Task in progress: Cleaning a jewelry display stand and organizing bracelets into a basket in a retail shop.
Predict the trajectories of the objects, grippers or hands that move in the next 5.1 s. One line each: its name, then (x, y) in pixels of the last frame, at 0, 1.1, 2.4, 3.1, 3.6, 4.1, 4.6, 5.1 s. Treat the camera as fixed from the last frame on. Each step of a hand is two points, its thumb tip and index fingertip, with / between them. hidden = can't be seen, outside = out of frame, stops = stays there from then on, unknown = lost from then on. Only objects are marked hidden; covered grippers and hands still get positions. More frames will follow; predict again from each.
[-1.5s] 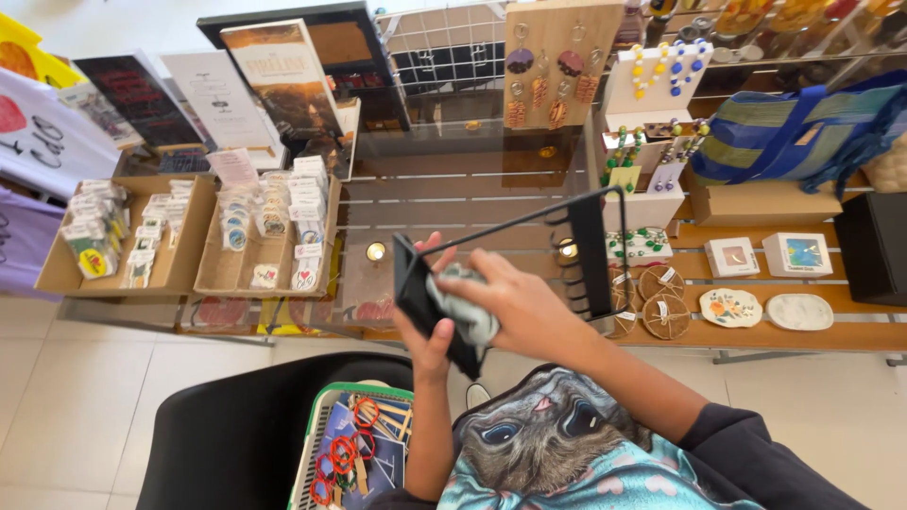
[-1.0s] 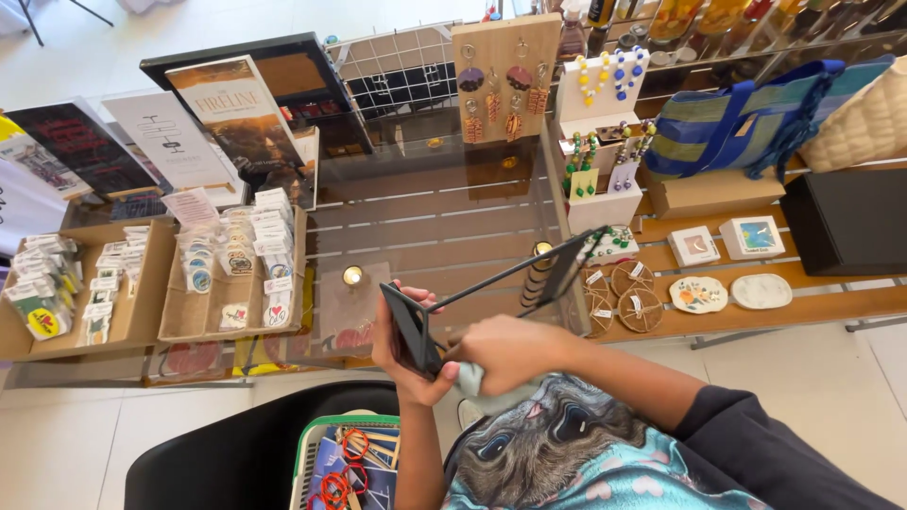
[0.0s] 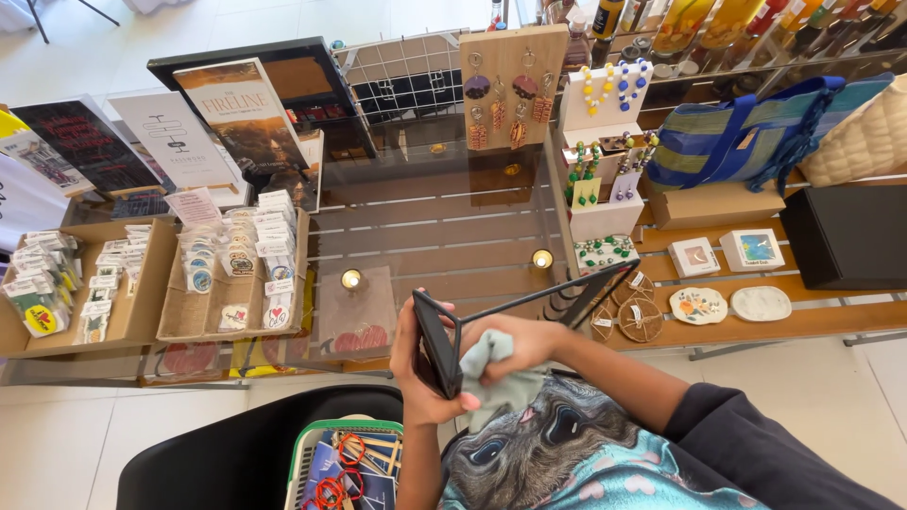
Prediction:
black metal jewelry stand with hooks and tray: (439, 340) (438, 320) (426, 320) (442, 321) (429, 347) (446, 383) (373, 334) (356, 350)
pale green cleaning cloth: (496, 371) (491, 332) (475, 321) (446, 282) (461, 359) (497, 405) (459, 380) (425, 395)
left hand: (484, 394)/(417, 293) (481, 350)/(409, 284) (465, 341)/(392, 280) (483, 352)/(422, 282) (472, 380)/(401, 292) (488, 397)/(416, 317) (413, 331)/(332, 313) (348, 387)/(331, 307)
right hand: (490, 387)/(461, 373) (465, 346)/(444, 318) (460, 338)/(453, 297) (457, 326)/(447, 278) (460, 383)/(433, 332) (487, 402)/(447, 370) (458, 408)/(424, 348) (411, 423)/(394, 374)

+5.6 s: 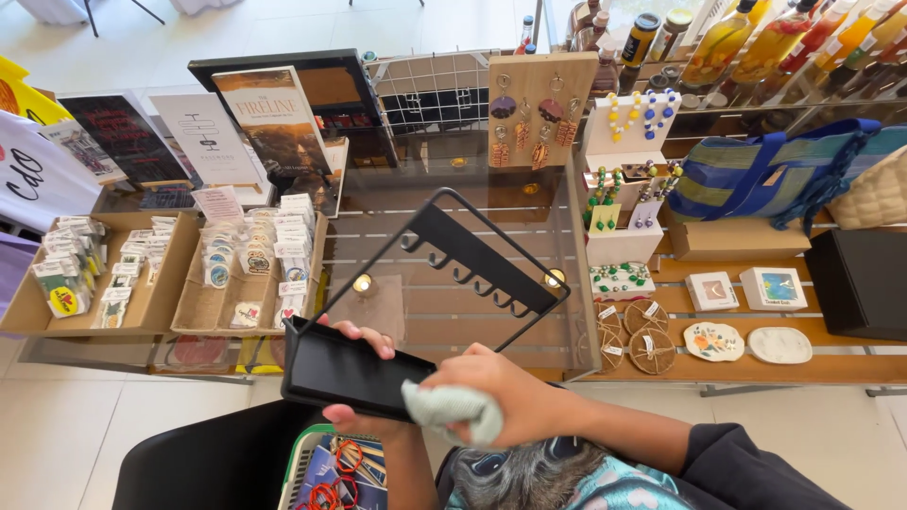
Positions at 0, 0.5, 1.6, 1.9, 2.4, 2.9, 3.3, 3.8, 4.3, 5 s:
black metal jewelry stand with hooks and tray: (366, 374) (380, 365) (415, 362) (376, 372) (348, 400) (374, 397) (384, 395) (348, 434) (380, 427) (413, 438)
pale green cleaning cloth: (453, 407) (443, 408) (473, 374) (434, 421) (468, 451) (481, 420) (462, 384) (506, 340) (488, 414) (523, 453)
left hand: (326, 417)/(321, 323) (369, 413)/(355, 323) (459, 404)/(398, 330) (372, 408)/(362, 333) (274, 415)/(316, 345) (316, 395)/(367, 322) (317, 405)/(361, 326) (275, 448)/(321, 358) (319, 433)/(371, 353) (352, 446)/(406, 364)
right hand: (456, 439)/(422, 389) (441, 435)/(416, 389) (446, 398)/(444, 344) (431, 444)/(415, 399) (457, 440)/(442, 435) (473, 434)/(470, 412) (449, 404)/(444, 368) (496, 364)/(483, 339) (476, 432)/(462, 399) (519, 458)/(483, 422)

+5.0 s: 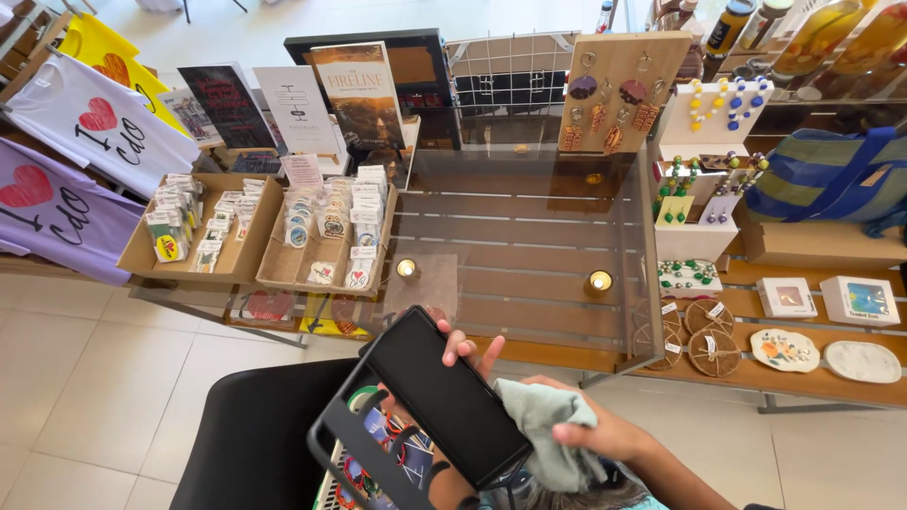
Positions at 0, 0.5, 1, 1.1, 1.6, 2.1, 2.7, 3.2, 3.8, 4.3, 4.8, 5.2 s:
black metal jewelry stand with hooks and tray: (442, 399) (439, 432) (414, 468) (412, 474) (446, 481) (454, 488) (441, 489) (390, 499) (393, 425) (408, 368) (421, 343) (421, 341)
pale green cleaning cloth: (550, 428) (525, 441) (513, 463) (512, 462) (472, 429) (424, 401) (522, 491) (586, 296) (622, 245) (495, 268) (585, 182) (658, 209)
left hand: (385, 400)/(439, 329) (380, 440)/(434, 362) (366, 473)/(403, 396) (351, 492)/(387, 391) (377, 479)/(423, 411) (388, 473)/(432, 420) (381, 485)/(428, 402) (335, 507)/(371, 426) (345, 414)/(389, 360) (369, 360)/(409, 310) (379, 330)/(424, 288) (380, 325)/(421, 287)
right hand: (545, 432)/(513, 393) (512, 453)/(504, 421) (496, 473)/(489, 440) (493, 474)/(488, 443) (452, 440)/(453, 410) (444, 432)/(402, 386) (532, 498)/(493, 469) (553, 308)/(574, 278) (600, 256)/(606, 232) (486, 290)/(479, 256) (570, 202)/(570, 173) (638, 220)/(656, 195)

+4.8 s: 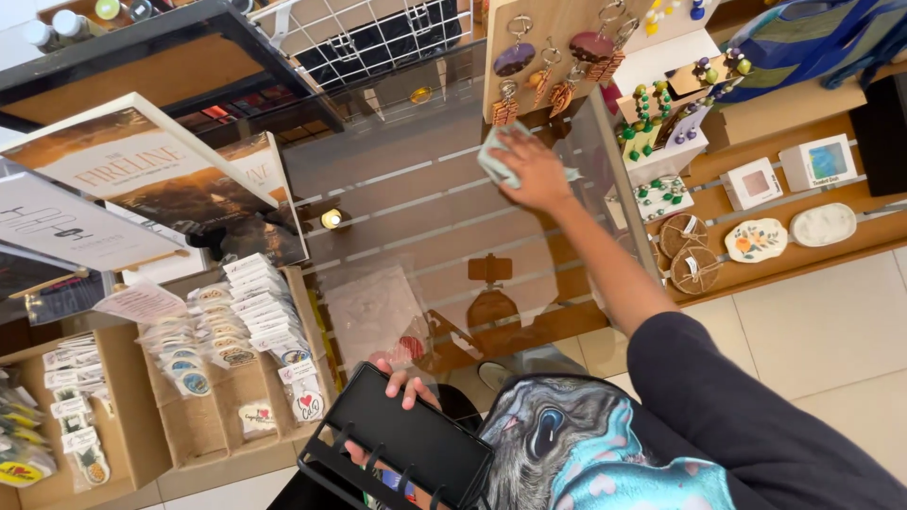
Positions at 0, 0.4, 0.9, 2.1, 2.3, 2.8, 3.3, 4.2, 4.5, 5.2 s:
black metal jewelry stand with hooks and tray: (405, 436) (405, 436) (403, 441) (393, 481) (381, 494) outside outside outside outside (380, 481)
pale green cleaning cloth: (510, 156) (594, 164) (471, 184) (420, 334) (416, 197) (398, 401) (491, 211) (488, 285) (440, 262) (437, 289)
left hand: (349, 447)/(381, 363) (347, 443)/(377, 363) (355, 455)/(378, 379) outside outside/(361, 476) outside/(338, 452) outside/(334, 487) outside outside/(349, 503) (323, 501)/(351, 421)
right hand: (500, 183)/(491, 151) (577, 181)/(589, 149) (458, 213)/(459, 182) (445, 350)/(405, 351) (432, 232)/(407, 211) (428, 423)/(386, 416) (480, 226)/(473, 205) (478, 308)/(481, 276) (450, 284)/(438, 260) (450, 312)/(420, 290)

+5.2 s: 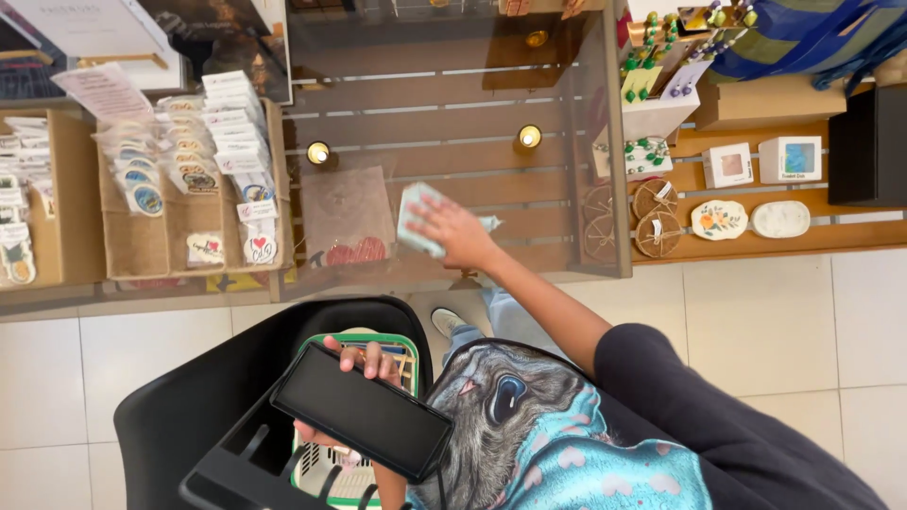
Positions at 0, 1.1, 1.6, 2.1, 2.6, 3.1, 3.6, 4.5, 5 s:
black metal jewelry stand with hooks and tray: (360, 414) (334, 397) (325, 498) outside (325, 369) (418, 204) (365, 270) (220, 479) (230, 461)
pale green cleaning cloth: (431, 221) (453, 262) (528, 229) stops
left hand: (297, 430)/(331, 350) (276, 418)/(296, 328) (250, 502)/(298, 415) (274, 491)/(346, 419) (312, 437)/(373, 392) (306, 423)/(354, 368) (369, 407)/(356, 394) outside (226, 503)/(222, 500)
right hand: (436, 248)/(409, 219) (460, 293)/(434, 258) (435, 296)/(418, 201) (285, 498)/(268, 471) (351, 331)/(362, 302) (454, 168)/(477, 155) (396, 240)/(412, 218) (235, 430)/(232, 415) (239, 417)/(233, 416)

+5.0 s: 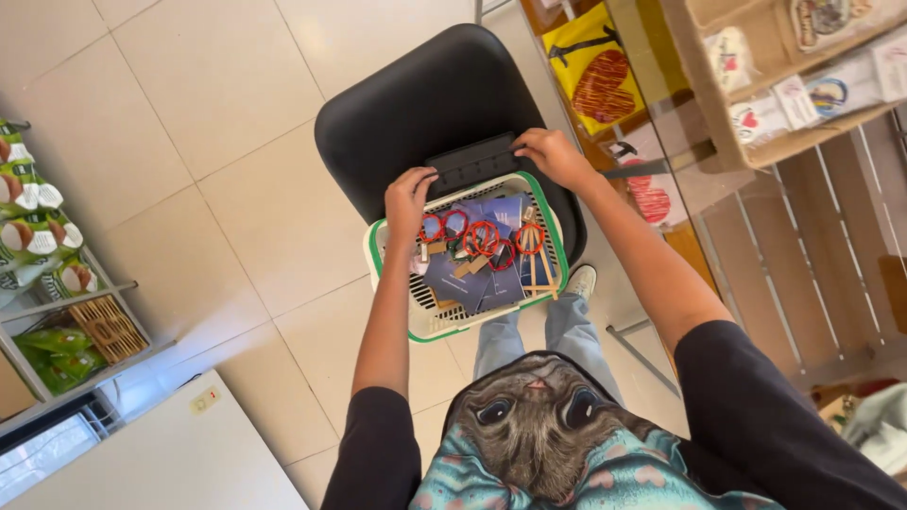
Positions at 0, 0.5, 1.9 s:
black metal jewelry stand with hooks and tray: (472, 163) (470, 168) (488, 173)
white and green plastic basket of bracelets: (471, 255) (471, 255) (496, 266)
left hand: (431, 177)/(432, 171) (428, 178)/(428, 171) (419, 295)/(392, 280)
right hand: (519, 153)/(517, 146) (514, 152)/(513, 145) (536, 174)/(523, 155)

